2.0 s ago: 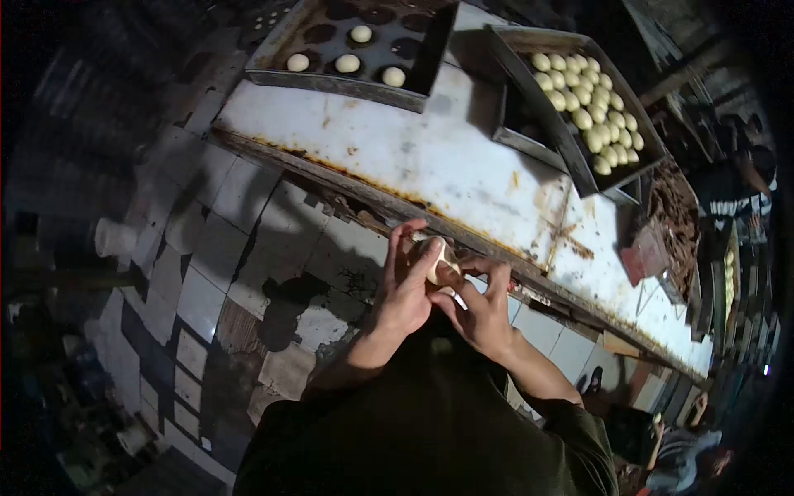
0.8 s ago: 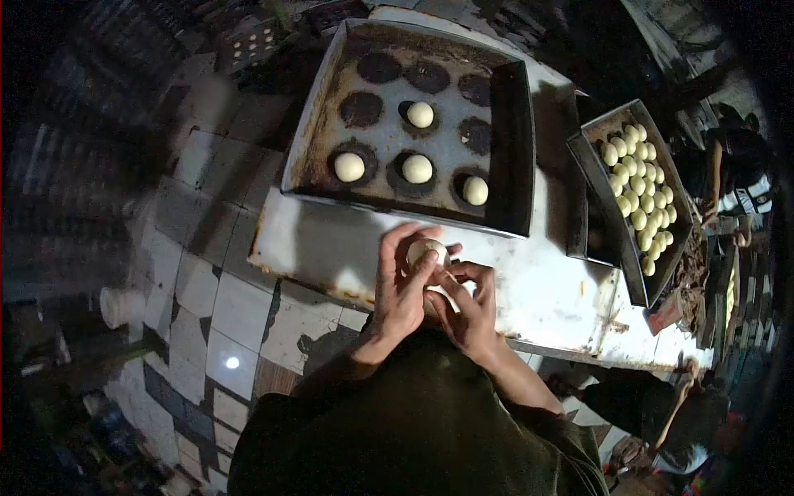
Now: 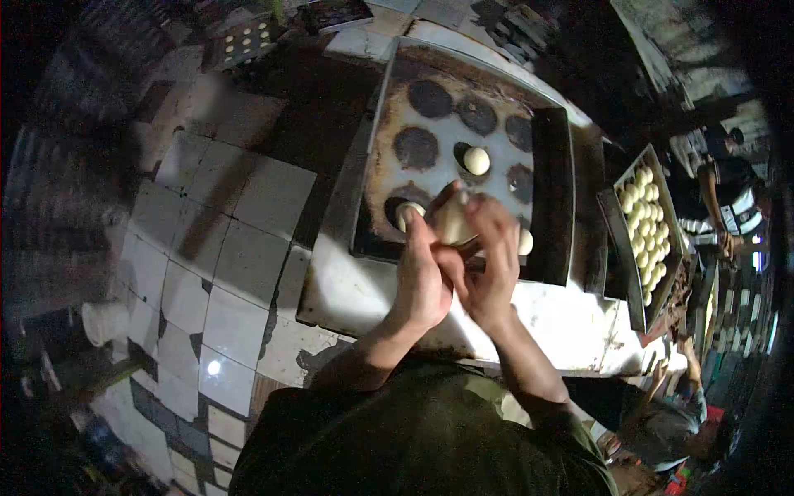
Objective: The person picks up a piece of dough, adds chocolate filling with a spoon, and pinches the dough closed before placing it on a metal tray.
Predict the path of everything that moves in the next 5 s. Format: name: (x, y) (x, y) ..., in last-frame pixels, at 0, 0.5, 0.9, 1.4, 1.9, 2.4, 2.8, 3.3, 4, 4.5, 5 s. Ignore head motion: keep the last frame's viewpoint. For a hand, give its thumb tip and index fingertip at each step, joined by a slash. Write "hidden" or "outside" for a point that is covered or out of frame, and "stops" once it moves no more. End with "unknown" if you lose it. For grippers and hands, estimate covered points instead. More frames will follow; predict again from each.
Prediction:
pale dough ball: (454, 223) (421, 150) stops
pale dough ball: (646, 298) (646, 298) (646, 298) (662, 321) (613, 402) (605, 395) (657, 389) (690, 347) (661, 391) (566, 463) (540, 473)
metal spoon: (651, 348) (651, 348) (651, 348) (651, 348) (651, 348) (668, 335) (680, 324) (662, 342) (652, 345) stops
left hand: (408, 210)/(456, 198) (382, 331)/(382, 291) (427, 336)/(433, 316) (625, 356)/(620, 338) (611, 407)/(614, 390) (603, 402)/(609, 388) (655, 394)/(656, 381) (688, 346)/(688, 337) (664, 392)/(663, 364) (553, 458)/(560, 442) (520, 476)/(531, 459)
right hand: (458, 233)/(476, 212) (423, 137)/(430, 128) (624, 238)/(639, 238) (657, 321)/(654, 314) (660, 353)/(665, 354) (632, 377)/(638, 371) (685, 332)/(685, 330) (671, 354)/(679, 348) (664, 378)/(659, 378) (568, 460)/(573, 459) (538, 470)/(550, 457)

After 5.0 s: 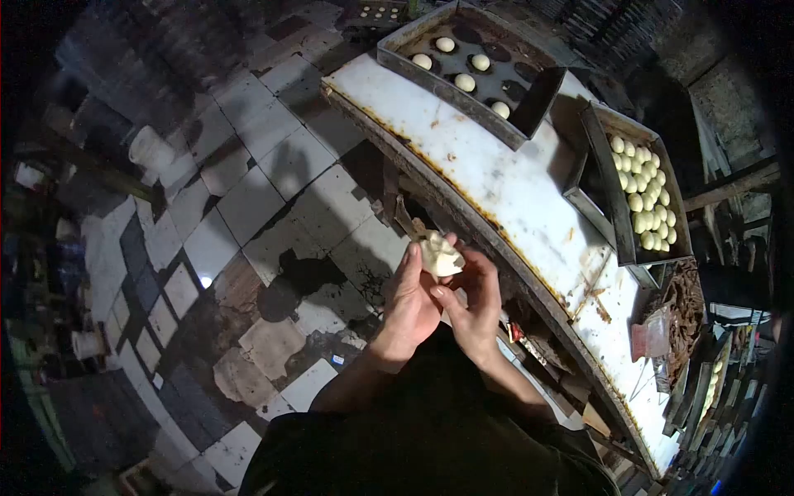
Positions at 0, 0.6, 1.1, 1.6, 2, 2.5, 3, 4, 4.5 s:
pale dough ball: (440, 255) (467, 198) (406, 151) (402, 153) (487, 209) (510, 184) (445, 86) (487, 17) (467, 31)
left hand: (409, 243)/(436, 233) (482, 144)/(501, 152) (388, 111)/(399, 108) (394, 98)/(403, 88) (518, 181)/(529, 179) (542, 161)/(549, 148) (446, 42)/(453, 42) (391, 10)/(409, 24) (395, 32)/(402, 38)
right hand: (441, 282)/(466, 254) (488, 176)/(499, 161) (390, 135)/(405, 106) (392, 141)/(402, 131) (503, 195)/(518, 195) (526, 189)/(543, 178) (443, 70)/(449, 59) (463, 1)/outside (471, 20)/(473, 12)

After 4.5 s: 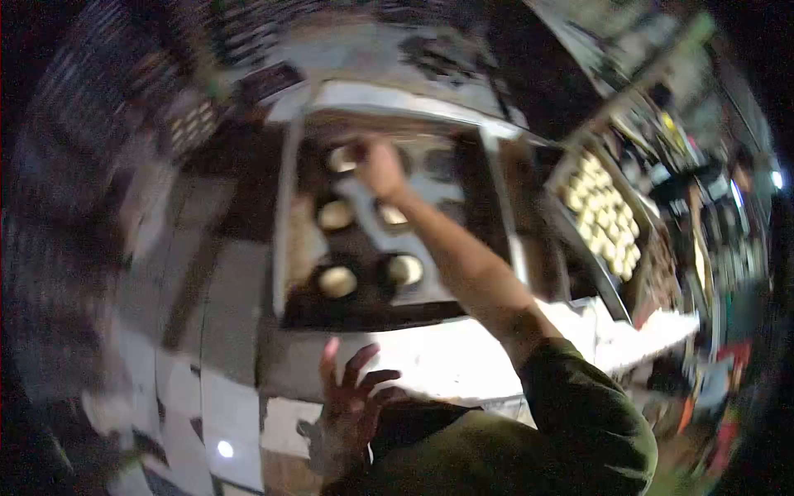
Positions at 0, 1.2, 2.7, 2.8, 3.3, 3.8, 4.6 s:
pale dough ball: hidden (590, 410) (669, 306) (670, 311) (635, 375) (562, 469) (560, 439)
metal spoon: (649, 325) (649, 325) (661, 314) (658, 311) (655, 324) (655, 324) hidden
left hand: (359, 398)/(332, 338) (617, 412)/(618, 401) (691, 312)/(688, 303) (693, 318)/(685, 305) (656, 377)/(649, 352) (581, 481)/(569, 473) (574, 460)/(578, 449)
right hand: (355, 158)/(349, 140) (646, 378)/(644, 377) (674, 320)/(682, 311) (667, 323)/(676, 310) (656, 359)/(652, 362) (589, 482)/(588, 479) (568, 451)/(578, 442)

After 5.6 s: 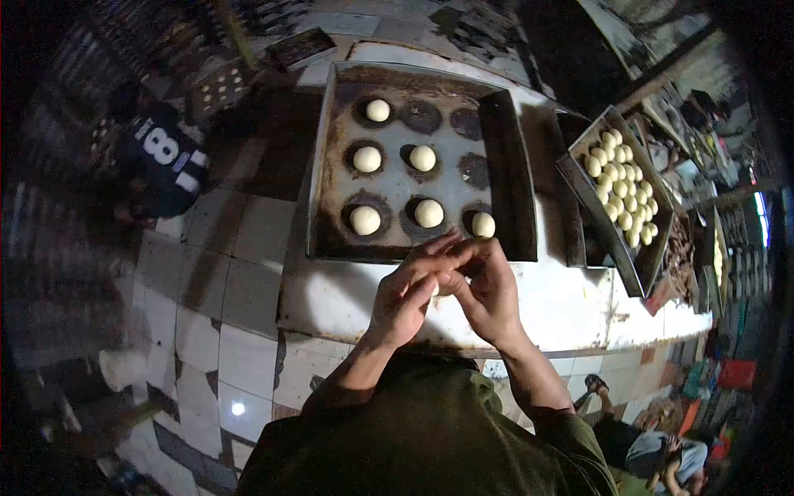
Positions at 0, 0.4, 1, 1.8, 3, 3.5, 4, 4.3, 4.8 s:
pale dough ball: (440, 285) (461, 219) (476, 164) stops
pale dough ball: hidden hidden hidden (608, 196) (634, 385) (654, 348) (683, 326) (683, 313) (709, 304)
metal spoon: (667, 310) (667, 310) (667, 310) (667, 310) (667, 310) (669, 311) (690, 280) (682, 286) (687, 307)
left hand: (436, 273)/(447, 249) (454, 233)/(461, 231) (401, 278)/(397, 225) (529, 363)/(527, 338) (640, 396)/(643, 378) (664, 353)/(663, 340) (691, 337)/(690, 321) (691, 320)/(688, 306) (714, 306)/(712, 297)
right hand: (442, 271)/(450, 264) (467, 245)/(471, 234) (493, 153)/(504, 134) (618, 205)/(620, 193) (670, 357)/(661, 352) (679, 324)/(682, 321) (698, 290)/(700, 286) (695, 293)/(695, 288) (696, 320)/(707, 311)

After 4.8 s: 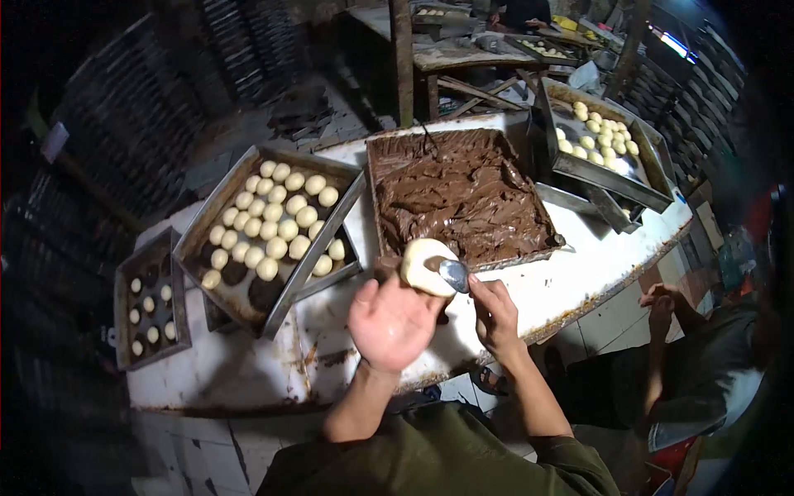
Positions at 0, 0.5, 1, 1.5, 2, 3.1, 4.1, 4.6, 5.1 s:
pale dough ball: (428, 267) (404, 353) (318, 466) outside (209, 486) (133, 393) (158, 269) (150, 273) (150, 273)
pale dough ball: (267, 268) (267, 268) (267, 268) (267, 268) (267, 268) (267, 268) hidden hidden (243, 254)
metal spoon: (464, 283) (495, 294) stops
left hand: (371, 279)/(418, 247) (390, 361)/(388, 314) (311, 470)/(308, 450) outside (199, 489)/(195, 477) (127, 387)/(128, 379) (109, 401)/(117, 394) (105, 401)/(114, 394) (137, 416)/(142, 401)
right hand: (485, 297)/(473, 271) (454, 314)/(453, 306) (319, 467)/(316, 461) outside (197, 483)/(199, 478) (131, 392)/(131, 389) (157, 259)/(158, 257) (141, 263)/(141, 262) (236, 248)/(241, 242)

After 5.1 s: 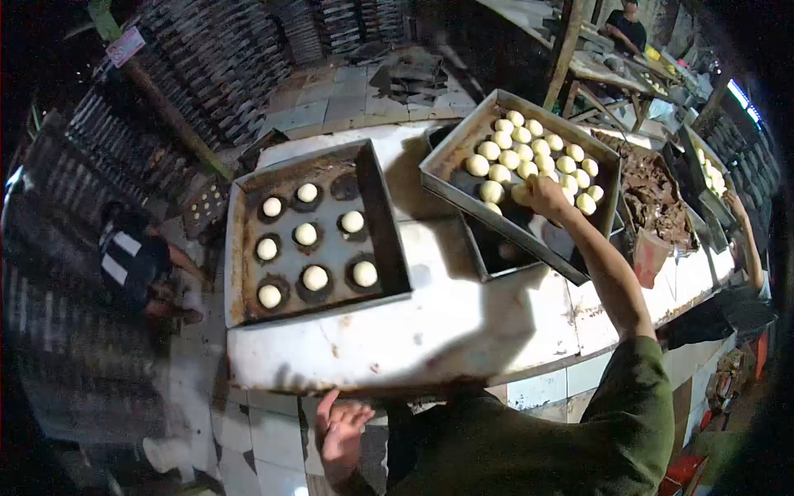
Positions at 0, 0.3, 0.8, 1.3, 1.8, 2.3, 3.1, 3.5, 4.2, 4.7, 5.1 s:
pale dough ball: (522, 195) (475, 378) (586, 427) (658, 322) (697, 287) (692, 247) (562, 409) (506, 415) (431, 348) (302, 305) (313, 305)
metal spoon: hidden (679, 274) (679, 274) (683, 266) (698, 222) (689, 258) (691, 310) (691, 310) hidden hidden hidden
left hand: (331, 418)/(332, 388) (469, 393)/(478, 367) (591, 437)/(592, 412) (666, 327)/(661, 308) (707, 295)/(701, 276) (693, 256)/(687, 238) (562, 419)/(560, 399) (505, 420)/(497, 407) (426, 342)/(419, 319) (289, 303)/(291, 285) (286, 282)/(301, 277)
right hand: (527, 186)/(530, 181) (519, 395)/(518, 391) (633, 392)/(627, 387) (678, 274)/(682, 266) (697, 226)/(695, 224) (684, 274)/(690, 254) (577, 416)/(579, 406) (524, 429)/(526, 420) (437, 345)/(438, 339) (309, 325)/(307, 312) (299, 299)/(301, 299)

